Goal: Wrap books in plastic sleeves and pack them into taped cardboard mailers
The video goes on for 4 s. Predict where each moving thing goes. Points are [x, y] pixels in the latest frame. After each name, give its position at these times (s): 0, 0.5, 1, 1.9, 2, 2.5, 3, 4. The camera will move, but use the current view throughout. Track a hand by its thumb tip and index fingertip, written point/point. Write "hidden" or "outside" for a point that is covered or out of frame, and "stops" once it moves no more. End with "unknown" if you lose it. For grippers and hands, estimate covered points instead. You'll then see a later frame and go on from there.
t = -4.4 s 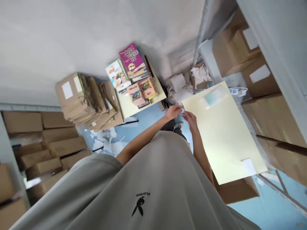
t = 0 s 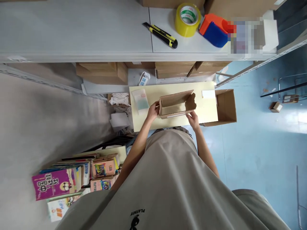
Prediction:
brown cardboard mailer box: [177, 104] [178, 100] [180, 102] [180, 107] [180, 107] [179, 109] [180, 110] [179, 107]
left hand: [162, 104]/[164, 101] [159, 103]/[157, 102] unknown
right hand: [185, 113]/[185, 110] [197, 103]/[192, 105] [197, 97]/[188, 99] [192, 106]/[191, 105] [193, 107]/[193, 105] [192, 112]/[191, 110] [192, 111]/[190, 106] [191, 104]/[190, 105]

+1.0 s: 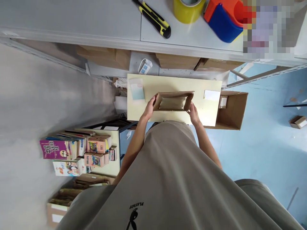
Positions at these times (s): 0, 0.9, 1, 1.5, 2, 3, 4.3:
brown cardboard mailer box: [174, 102] [172, 107] [172, 107] [171, 109] [172, 110] [172, 107] [171, 99]
right hand: [191, 101]/[185, 99] [184, 109]/[186, 106] [185, 110]/[187, 108] [182, 116]/[184, 112] [184, 113]/[185, 107] [185, 106]/[185, 107] [190, 91]/[188, 92]

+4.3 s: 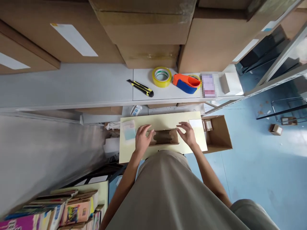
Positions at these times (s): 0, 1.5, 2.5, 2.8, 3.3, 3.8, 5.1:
orange and blue tape dispenser: [187, 83] [158, 148] [155, 153] [154, 145] [151, 142] [150, 144] [171, 143]
left hand: [152, 129]/[153, 126] [147, 152]/[149, 144] [140, 140]/[141, 143] [146, 135]/[146, 141] [152, 135]/[152, 138] [154, 143]/[151, 135] [164, 145]/[161, 133]
right hand: [176, 127]/[175, 127] [153, 159]/[161, 151] [146, 160]/[165, 157] [147, 148]/[164, 147] [145, 145]/[160, 145] [145, 148]/[160, 145] [168, 144]/[180, 143]

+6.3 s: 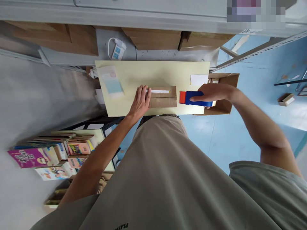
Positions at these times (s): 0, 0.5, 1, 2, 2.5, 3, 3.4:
brown cardboard mailer box: [162, 97] [164, 95] [163, 97] [160, 97] [157, 97] [152, 88] [150, 91]
orange and blue tape dispenser: [195, 98] [192, 96] [189, 96] outside stops
left hand: [157, 107]/[151, 88] [161, 104]/[153, 88] [159, 108]/[152, 89] [145, 85]/[137, 71] [149, 98]/[145, 97] [139, 100]/[139, 100] [135, 97]/[135, 98]
right hand: [189, 101]/[201, 105] [187, 98]/[195, 98] [185, 100]/[187, 101] [184, 68]/[191, 49] [173, 96]/[173, 97] [170, 103]/[169, 99] [171, 97]/[171, 96]

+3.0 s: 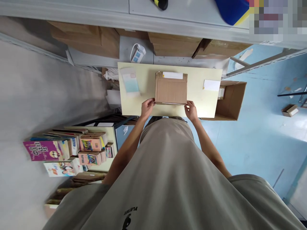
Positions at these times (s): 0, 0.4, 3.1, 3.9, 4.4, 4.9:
book in translucent plastic sleeve: [130, 81] [130, 81] [124, 85] [173, 73] [175, 89] [173, 93]
left hand: [156, 99]/[155, 100] [152, 96]/[150, 97] [122, 86]/[123, 89] [164, 79]/[165, 72] [170, 92]/[173, 89] [167, 95]/[170, 92]
right hand: [185, 105]/[182, 101] [186, 99]/[185, 98] [120, 87]/[132, 88] [178, 86]/[181, 73] [181, 91]/[177, 86] unknown

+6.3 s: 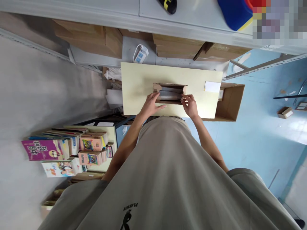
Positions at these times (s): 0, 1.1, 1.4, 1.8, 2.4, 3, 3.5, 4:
brown cardboard mailer box: [170, 93] [169, 93] [170, 91] [170, 91] [170, 89] [163, 84] stops
orange and blue tape dispenser: [239, 13] [239, 13] [239, 13] [239, 13] [239, 13] outside [183, 80] [164, 97]
left hand: [164, 104]/[161, 93] [154, 90]/[156, 88] [154, 89]/[155, 87] [155, 90]/[155, 87] [156, 86]/[156, 85] [229, 22]/[225, 25] [176, 94]/[173, 93] [146, 91]/[150, 92]
right hand: [183, 99]/[179, 95] [184, 94]/[181, 92] [183, 90]/[182, 92] [182, 91]/[182, 92] [184, 89]/[183, 89] outside [176, 90]/[180, 86] [156, 105]/[163, 100]

